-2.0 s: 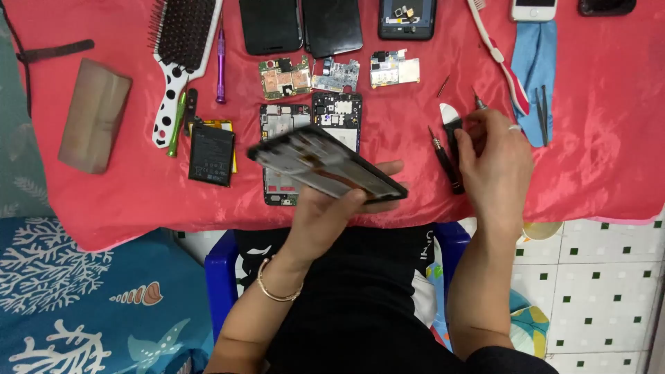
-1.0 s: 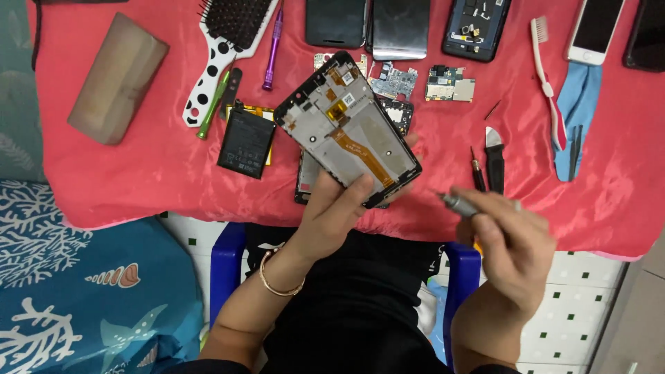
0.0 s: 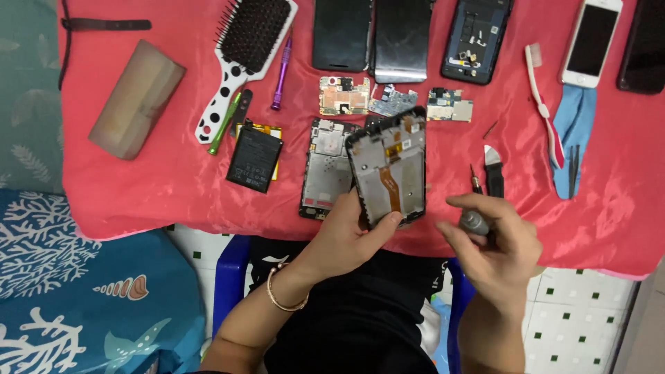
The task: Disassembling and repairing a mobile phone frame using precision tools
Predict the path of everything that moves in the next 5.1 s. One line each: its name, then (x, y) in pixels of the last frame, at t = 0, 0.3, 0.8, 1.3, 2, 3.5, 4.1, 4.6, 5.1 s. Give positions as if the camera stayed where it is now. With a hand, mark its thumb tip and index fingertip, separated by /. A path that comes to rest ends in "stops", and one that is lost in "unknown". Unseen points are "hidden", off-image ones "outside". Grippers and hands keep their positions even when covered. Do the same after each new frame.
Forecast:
phone frame with orange ribbon cable: (389, 168) (413, 185) (418, 191) (433, 194) (454, 199) (466, 194) (487, 218) (476, 222) (497, 216)
gray precision screwdriver: (476, 223) (447, 230) (424, 246) (438, 231) (528, 182) (536, 176) (534, 184) stops
left hand: (398, 212)/(406, 199) (405, 219)/(405, 229) (409, 235)/(412, 230) (426, 243)/(437, 231) (446, 209)/(462, 180) (463, 184)/(456, 181) (497, 220)/(496, 215) (513, 236)/(522, 235) (504, 240)/(506, 221)
right hand: (437, 221)/(455, 204) (414, 194)/(421, 188) (433, 204)/(416, 208) (441, 199)/(432, 198) (527, 187)/(544, 184) (522, 188)/(535, 180) (477, 231)/(469, 249) (473, 245)/(470, 261) (484, 258)/(502, 203)

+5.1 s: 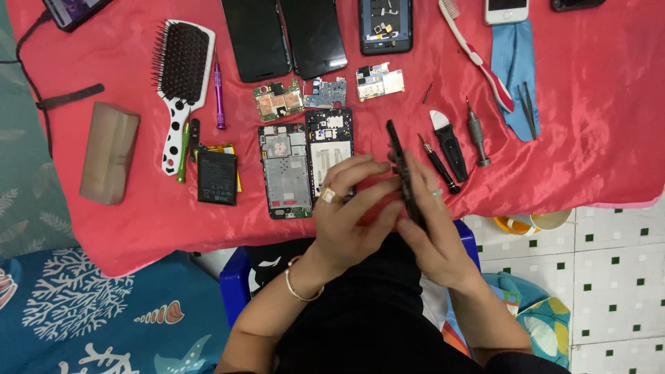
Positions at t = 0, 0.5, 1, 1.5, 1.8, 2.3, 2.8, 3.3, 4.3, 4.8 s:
phone frame with orange ribbon cable: (405, 177) (406, 173) (399, 191) (396, 196) (395, 195) (400, 180) (406, 161) (401, 150) (386, 136) (400, 147)
gray precision screwdriver: (477, 135) (477, 135) (477, 135) (477, 135) (477, 135) (477, 135) (477, 135) (476, 128) (479, 147) (464, 164)
left hand: (397, 198)/(396, 180) (393, 196)/(400, 175) (384, 200)/(392, 181) (377, 196)/(379, 181) (375, 195)/(378, 184) (366, 195)/(348, 151) (387, 201)/(389, 169) (377, 183)/(377, 154) (377, 165)/(378, 139) (386, 187)/(383, 161)
right hand: (403, 219)/(405, 163) (385, 215)/(398, 159) (418, 202)/(396, 216) (411, 207)/(403, 215) (412, 203)/(407, 214) (415, 181)/(411, 194) (420, 167)/(409, 196) (445, 142)/(457, 127) (477, 146)/(472, 127) (463, 157)/(465, 146)

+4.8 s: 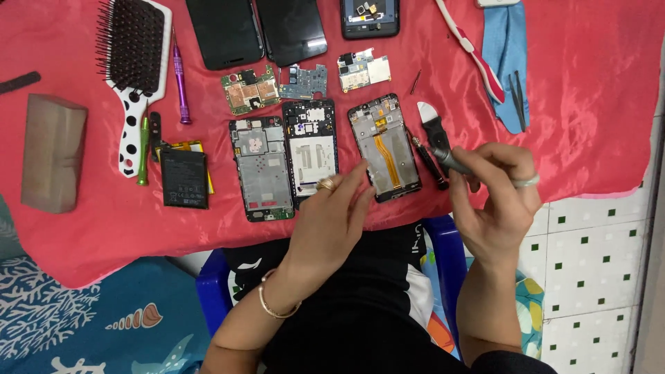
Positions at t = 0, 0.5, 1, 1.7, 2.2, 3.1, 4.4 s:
gray precision screwdriver: (454, 164) (450, 184) (559, 178) (468, 191) (429, 204) (387, 201) (452, 131)
left hand: (373, 194)/(369, 164) (407, 180)/(414, 170) (472, 135)/(461, 142) (398, 203)/(388, 187) (364, 197)/(364, 182) (356, 209)/(357, 196) (342, 215)/(355, 196)
right hand: (456, 161)/(459, 150) (456, 172)/(445, 176) (547, 171)/(563, 160) (446, 193)/(445, 172) (412, 205)/(412, 188) (373, 203)/(374, 185) (447, 137)/(444, 119)

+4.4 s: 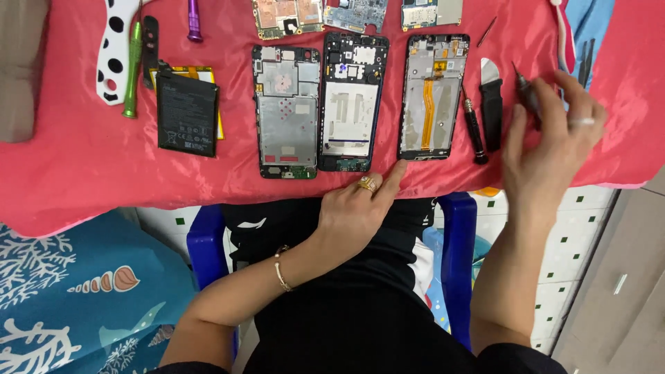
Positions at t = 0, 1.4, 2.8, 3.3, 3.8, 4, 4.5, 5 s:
slim black precision screwdriver: (473, 127) (444, 174) (420, 161) (416, 161) (422, 161) stops
left hand: (377, 182)/(401, 162) (386, 188)/(400, 163) (377, 190)/(397, 165) (375, 191)/(396, 163) (382, 193)/(397, 163) (388, 187)/(396, 173) (392, 152)/(391, 156) (391, 152)/(396, 149)
right hand: (527, 105)/(532, 81) (433, 180)/(434, 162) (403, 178)/(413, 175) (417, 186)/(402, 171) (430, 179)/(409, 162) (405, 180)/(412, 161) (426, 181)/(413, 158) (428, 178)/(414, 162)

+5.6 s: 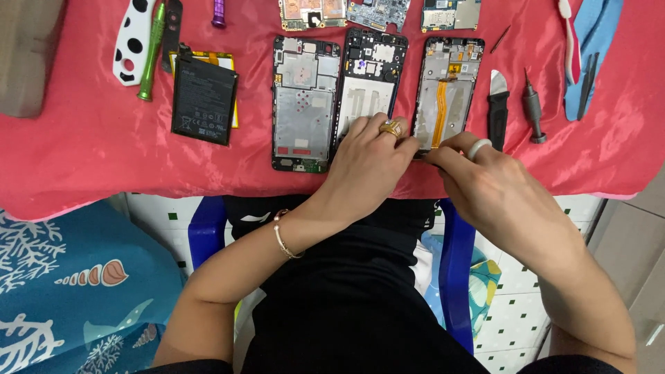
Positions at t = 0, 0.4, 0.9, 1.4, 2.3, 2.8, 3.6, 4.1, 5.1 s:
slim black precision screwdriver: (433, 158) (436, 158) (437, 165) (447, 164) (499, 175) (496, 181) (500, 180) (499, 180) (499, 171)
left hand: (403, 148)/(408, 148) (405, 149)/(411, 145) (406, 146)/(410, 147) (410, 137)/(412, 139) (416, 158)/(424, 150) (421, 160)/(429, 150) (431, 168)/(440, 157) (427, 161)/(432, 144) (426, 150)/(425, 147)
right hand: (446, 173)/(427, 156) (451, 177)/(430, 160) (432, 178)/(449, 175) (445, 178)/(444, 159) (483, 173)/(481, 161) (485, 172)/(479, 165) (497, 169)/(487, 169) (496, 168)/(486, 171) (501, 160)/(490, 153)

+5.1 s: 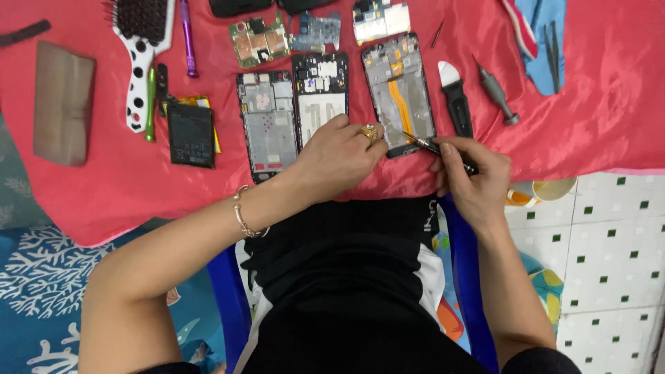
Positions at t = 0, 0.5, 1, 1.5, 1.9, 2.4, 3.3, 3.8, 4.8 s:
slim black precision screwdriver: (445, 155) (441, 165) (456, 160) (441, 163) (434, 165) (417, 167) (383, 169) (371, 165) (377, 166)
right hand: (443, 144)/(433, 139) (422, 164)/(417, 142) (439, 164)/(434, 153) (426, 163)/(427, 150) (419, 164)/(421, 156) (404, 168)/(408, 154) (382, 173)/(391, 184) (358, 176)/(376, 170) (368, 173)/(368, 158)

